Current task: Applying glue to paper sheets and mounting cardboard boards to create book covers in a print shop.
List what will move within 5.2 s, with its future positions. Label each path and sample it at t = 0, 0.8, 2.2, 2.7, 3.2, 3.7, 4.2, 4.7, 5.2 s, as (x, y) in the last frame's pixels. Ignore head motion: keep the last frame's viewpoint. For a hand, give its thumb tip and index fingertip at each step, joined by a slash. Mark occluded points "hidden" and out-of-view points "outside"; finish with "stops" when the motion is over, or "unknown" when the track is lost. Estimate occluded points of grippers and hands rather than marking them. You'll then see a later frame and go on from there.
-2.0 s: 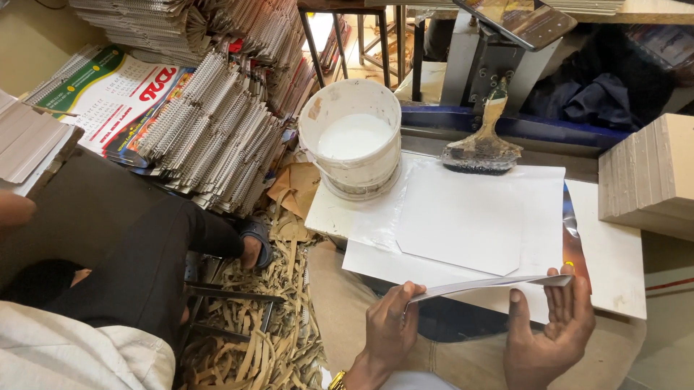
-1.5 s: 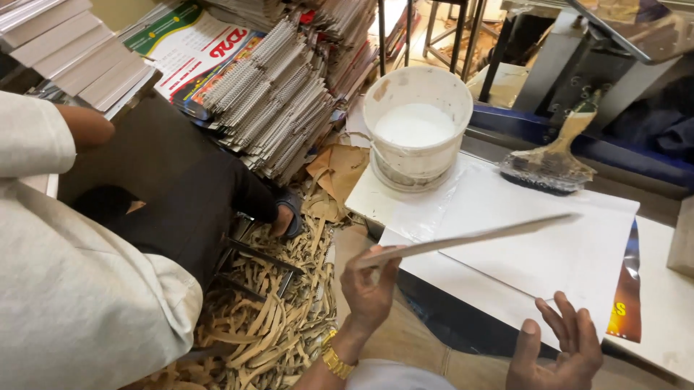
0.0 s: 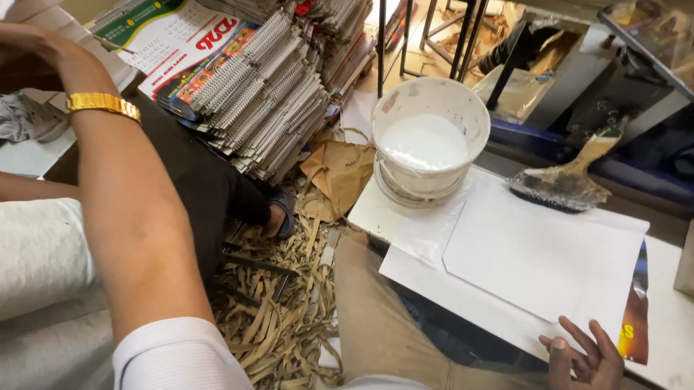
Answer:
wide glue brush: (566, 179) (566, 179) (548, 163) (429, 122) (440, 86) (544, 181) (512, 232) (499, 218) (624, 265)
left hand: outside/(24, 47) (372, 223)/(381, 225) (430, 214)/(428, 237) (431, 214)/(427, 235) (431, 215)/(429, 232) (429, 212)/(429, 233) (450, 250)/(440, 233) (453, 251)/(438, 240) (454, 252)/(441, 246)
right hand: (559, 336)/(591, 327) (563, 367)/(570, 349) (530, 170)/(544, 149) (419, 114)/(424, 107) (432, 88)/(435, 76) (583, 191)/(576, 177) (506, 234)/(520, 213) (492, 220)/(503, 203) (602, 257)/(630, 258)

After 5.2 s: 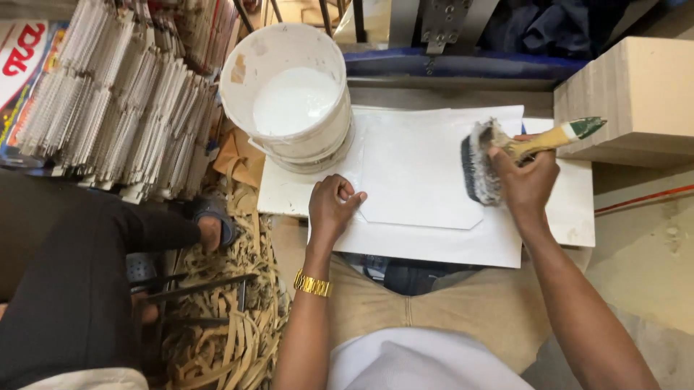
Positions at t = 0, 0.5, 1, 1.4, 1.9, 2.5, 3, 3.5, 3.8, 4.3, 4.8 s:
wide glue brush: (510, 154) (533, 185) (443, 226) (401, 231) (372, 254) (403, 187) (405, 149) (483, 163) (533, 198) (411, 255) (387, 230)
left hand: (364, 200)/(350, 199) (364, 199)/(350, 199) (364, 199)/(351, 199) (346, 189)/(350, 189) (311, 180)/(324, 183) (357, 206)/(340, 185) (362, 196)/(347, 188) (362, 191)/(351, 188) (361, 191)/(350, 189) (360, 192)/(350, 190) (340, 185)/(333, 179)
right hand: (488, 154)/(510, 146) (509, 187)/(529, 175) (437, 234)/(424, 223) (398, 239)/(388, 225) (375, 262)/(357, 250) (391, 202)/(392, 175) (394, 146)/(408, 130) (474, 158)/(493, 152) (515, 194)/(534, 184) (412, 261)/(403, 251) (389, 238)/(381, 223)

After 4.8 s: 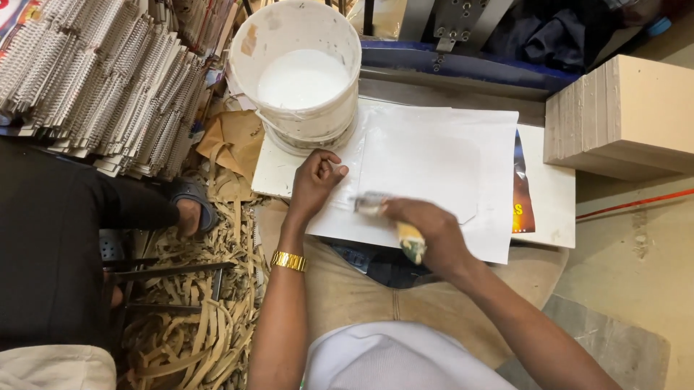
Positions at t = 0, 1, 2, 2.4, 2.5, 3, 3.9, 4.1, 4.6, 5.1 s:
wide glue brush: (393, 214) (442, 123) (494, 185) (485, 118) (460, 101) (447, 90) stops
brown cardboard board: (658, 103) (658, 103) (658, 103) (658, 103) (658, 103) (658, 103) outside (596, 263) (468, 242) (447, 188)
left hand: (344, 170)/(338, 164) (312, 158)/(328, 167) (337, 155)/(344, 166) (340, 153)/(343, 170) (339, 153)/(340, 172) (341, 155)/(337, 179) (313, 158)/(332, 167) (374, 206)/(407, 221) (404, 234)/(392, 204) (365, 184)/(354, 159)
right hand: (394, 223)/(387, 208) (433, 120)/(449, 106) (493, 182)/(510, 174) (485, 123)/(497, 102) (459, 107)/(464, 88) (552, 72)/(572, 64) outside outside/(685, 256) (551, 260)/(534, 238) (495, 213)/(513, 197)

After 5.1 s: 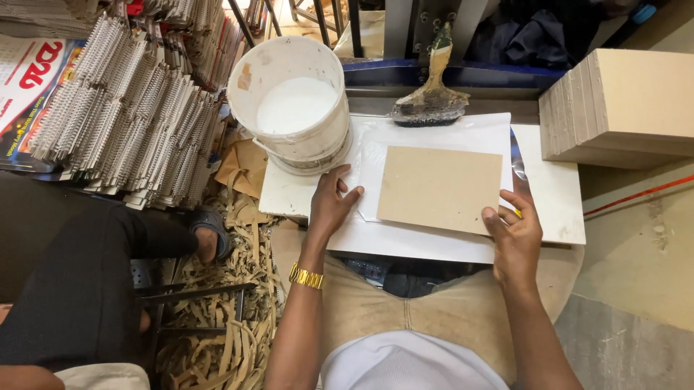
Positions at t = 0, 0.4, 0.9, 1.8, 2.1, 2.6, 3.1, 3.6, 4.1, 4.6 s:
brown cardboard board: (440, 190) (424, 181) stops
left hand: (361, 193)/(349, 170) (363, 196)/(361, 169) (364, 196)/(367, 173) stops
right hand: (490, 210)/(508, 193) (471, 197)/(486, 182) (466, 192)/(480, 178) (472, 197)/(476, 180) (473, 204)/(473, 184) stops

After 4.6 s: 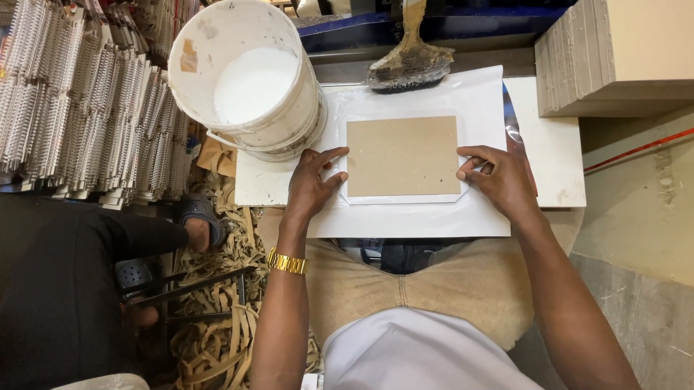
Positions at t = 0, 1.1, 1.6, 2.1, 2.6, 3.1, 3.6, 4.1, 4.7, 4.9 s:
left hand: (346, 176)/(347, 151) (344, 176)/(345, 150) (344, 175)/(345, 150) (345, 175)/(346, 151) (344, 175)/(345, 151) (345, 175)/(347, 151) (345, 175)/(346, 150) (344, 176)/(347, 154) (408, 182)/(396, 143) (408, 182)/(399, 140)
right hand: (463, 177)/(462, 152) (462, 176)/(460, 154) (462, 176)/(460, 154) (462, 176)/(461, 153) (461, 176)/(460, 154) (461, 176)/(459, 154) (461, 175)/(458, 153) (462, 176)/(457, 159) (421, 168)/(414, 147) (413, 168)/(412, 146)

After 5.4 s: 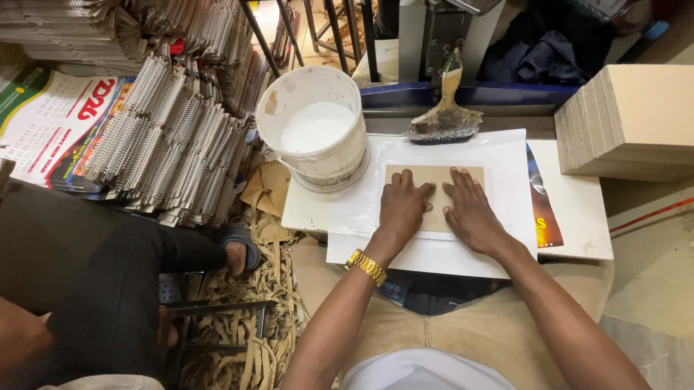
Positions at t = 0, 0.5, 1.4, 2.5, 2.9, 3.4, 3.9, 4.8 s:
brown cardboard board: (436, 195) (434, 196) (434, 199) (438, 175) hidden hidden hidden hidden
cover sheet with white back and blue printed front: (436, 236) (436, 236) (402, 235) (404, 176) (570, 201) (502, 227) (440, 254) hidden
left hand: (431, 204)/(433, 188) (407, 210)/(415, 197) (367, 289)/(379, 282) (404, 247)/(411, 251) (401, 248)/(408, 250) (441, 279)/(446, 268) (350, 276)/(363, 271) outside
right hand: (440, 208)/(445, 188) (431, 211)/(432, 189) (418, 240)/(418, 226) (456, 204)/(462, 202) (633, 217)/(634, 218) (563, 233)/(560, 224) (551, 237)/(535, 229) (536, 182)/(532, 215)

